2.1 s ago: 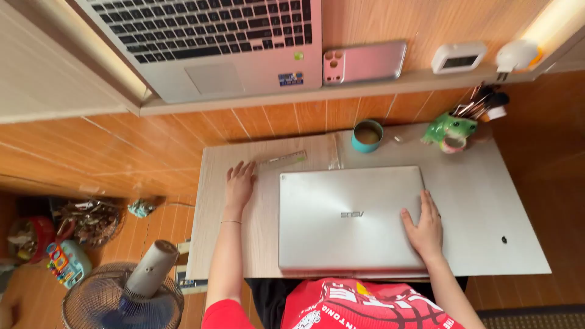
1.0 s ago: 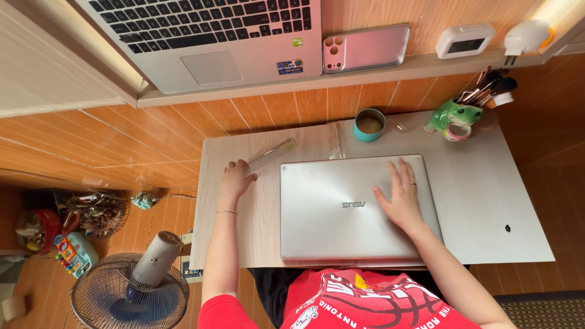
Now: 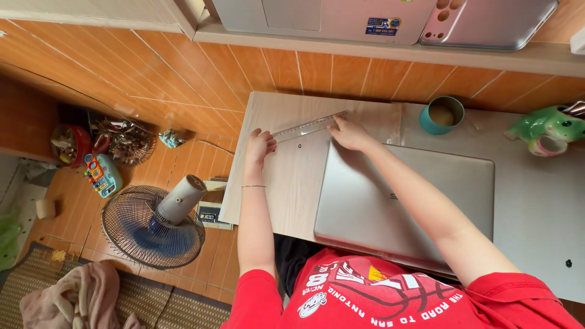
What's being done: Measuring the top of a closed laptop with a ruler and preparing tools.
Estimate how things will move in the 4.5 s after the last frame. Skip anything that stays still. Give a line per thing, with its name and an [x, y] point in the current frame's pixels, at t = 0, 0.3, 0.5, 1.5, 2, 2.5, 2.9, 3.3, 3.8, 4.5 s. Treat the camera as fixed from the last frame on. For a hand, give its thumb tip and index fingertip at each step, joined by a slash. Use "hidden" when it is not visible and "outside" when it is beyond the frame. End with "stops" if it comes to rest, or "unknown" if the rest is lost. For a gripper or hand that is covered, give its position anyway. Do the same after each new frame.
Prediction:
clear plastic ruler with green stripe: [309, 127] [311, 128] [317, 126] [342, 98] [335, 97] [331, 98] [335, 114] [331, 119] outside outside
left hand: [266, 132]/[260, 128] [276, 127]/[274, 121] [274, 134]/[271, 126] [321, 113]/[316, 97] [320, 114]/[315, 100] [320, 118]/[317, 104] [310, 118]/[300, 109] [309, 138]/[323, 123] [231, 31]/[214, 13] [238, 27]/[222, 8]
right hand: [329, 126]/[337, 114] [332, 125]/[336, 114] [337, 129]/[341, 117] [368, 108]/[371, 94] [361, 106]/[360, 91] [358, 108]/[359, 99] [364, 114]/[364, 110] [384, 142]/[387, 129] [398, 152]/[402, 137] [398, 151]/[400, 139]

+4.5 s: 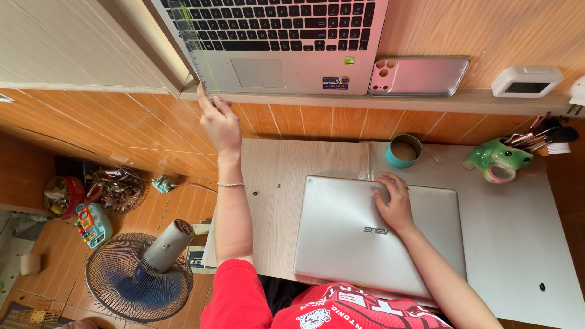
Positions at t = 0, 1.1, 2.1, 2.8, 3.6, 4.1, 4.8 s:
clear plastic ruler with green stripe: [194, 44] [208, 47] [288, 58] [385, 219] stops
left hand: [217, 96]/[202, 82] [227, 97]/[212, 81] [279, 127]/[274, 108] [353, 227]/[352, 225] stops
right hand: [376, 193]/[377, 181] [374, 192]/[375, 181] [373, 192]/[374, 182] [512, 175]/[514, 170] [561, 145]/[560, 137] [543, 142]/[549, 131] [543, 130]/[546, 131]

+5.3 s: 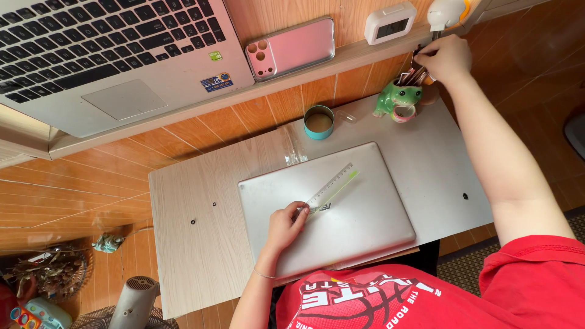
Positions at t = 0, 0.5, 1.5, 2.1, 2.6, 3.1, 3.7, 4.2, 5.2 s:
clear plastic ruler with green stripe: [331, 188] [331, 187] [333, 194] [329, 195] [329, 202] stops
yellow and blue screwdriver: hidden hidden [416, 71] [415, 76] [352, 196] [309, 188] [223, 207] [229, 205] [229, 205]
left hand: [306, 210]/[307, 208] [307, 210]/[307, 207] [308, 213]/[307, 210] [311, 215]/[308, 206] [344, 213]/[345, 203] [305, 200]/[304, 193] [228, 217]/[219, 218] [179, 278]/[166, 282] [182, 279]/[168, 281]
right hand: [417, 58]/[422, 53] [432, 64]/[431, 55] [438, 61]/[442, 62] [460, 70]/[463, 68] [361, 182]/[362, 177] [332, 188]/[327, 175] [350, 207]/[346, 184] [482, 178]/[495, 176] [488, 160]/[501, 153]

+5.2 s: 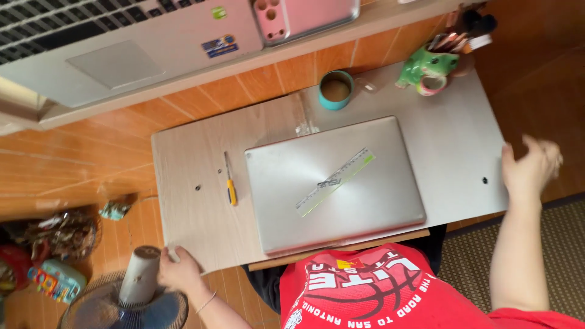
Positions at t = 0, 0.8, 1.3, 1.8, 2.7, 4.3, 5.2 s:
yellow and red screwdriver: hidden hidden hidden [445, 18] [208, 180] [213, 181] [213, 181]
left hand: [179, 249]/[166, 250] [269, 187]/[263, 175] [272, 190]/[268, 180] [306, 199]/[307, 188] [207, 184]/[204, 183] [315, 199]/[316, 192] [315, 198]/[316, 192]
right hand: [507, 146]/[522, 139] [466, 43]/[470, 44] [466, 31]/[471, 36] [473, 18]/[475, 22] [357, 160]/[348, 158] [466, 31]/[467, 28] [434, 50]/[434, 54]

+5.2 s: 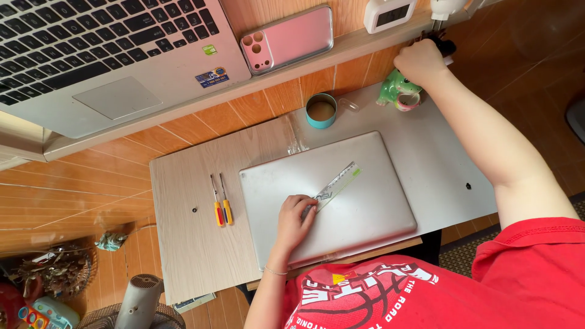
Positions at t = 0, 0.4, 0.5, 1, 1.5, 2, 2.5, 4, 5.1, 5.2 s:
clear plastic ruler with green stripe: [332, 187] [332, 187] [332, 187] [332, 187] [332, 187] [332, 187] [332, 187] [332, 187] [327, 179] [316, 173]
curved metal tweezers: hidden hidden hidden [419, 49] [329, 210] [182, 207] [195, 199] [202, 199] stops
left hand: [314, 209]/[314, 203] [314, 208]/[314, 203] [314, 208]/[314, 203] [313, 208]/[313, 203] [312, 218]/[324, 208] [190, 213]/[182, 207] [199, 204]/[192, 203] [268, 224]/[258, 213] [318, 208]/[304, 186] [308, 203]/[292, 182]
right hand: [412, 64]/[412, 67] [413, 64]/[414, 65] [418, 62]/[418, 62] [435, 40]/[425, 41] [350, 204]/[343, 201] [329, 202]/[323, 184] [349, 205]/[346, 191] [386, 186]/[399, 165] [333, 201]/[334, 177] [321, 198]/[324, 172]

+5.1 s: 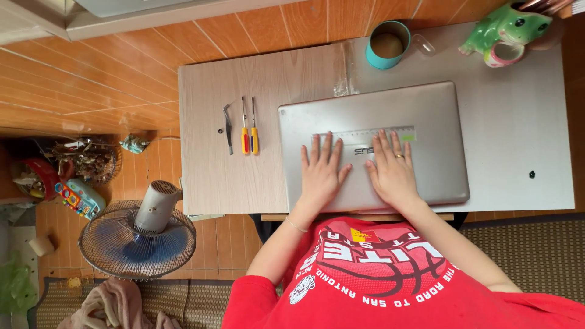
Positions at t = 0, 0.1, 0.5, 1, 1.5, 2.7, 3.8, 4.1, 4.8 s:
clear plastic ruler with green stripe: [364, 137] [353, 128] [337, 120] [329, 120] [328, 121] stops
yellow and blue screwdriver: [254, 128] [254, 128] [254, 128] [254, 128] [254, 128] [254, 128] [254, 128] [261, 126] [346, 121]
left hand: [350, 166]/[340, 139] [340, 159]/[327, 132] [325, 149]/[306, 127] [318, 147]/[296, 127] [316, 147]/[296, 128] [315, 148]/[295, 128] [259, 138]/[247, 138] [264, 135]/[255, 134] [345, 122]/[337, 121]
right hand: [367, 163]/[376, 137] [356, 157]/[366, 128] [329, 153]/[347, 119] [324, 153]/[339, 118] [325, 155]/[338, 121] [326, 155]/[338, 123] [327, 154]/[337, 124] [327, 155]/[338, 124] [332, 159]/[342, 128]

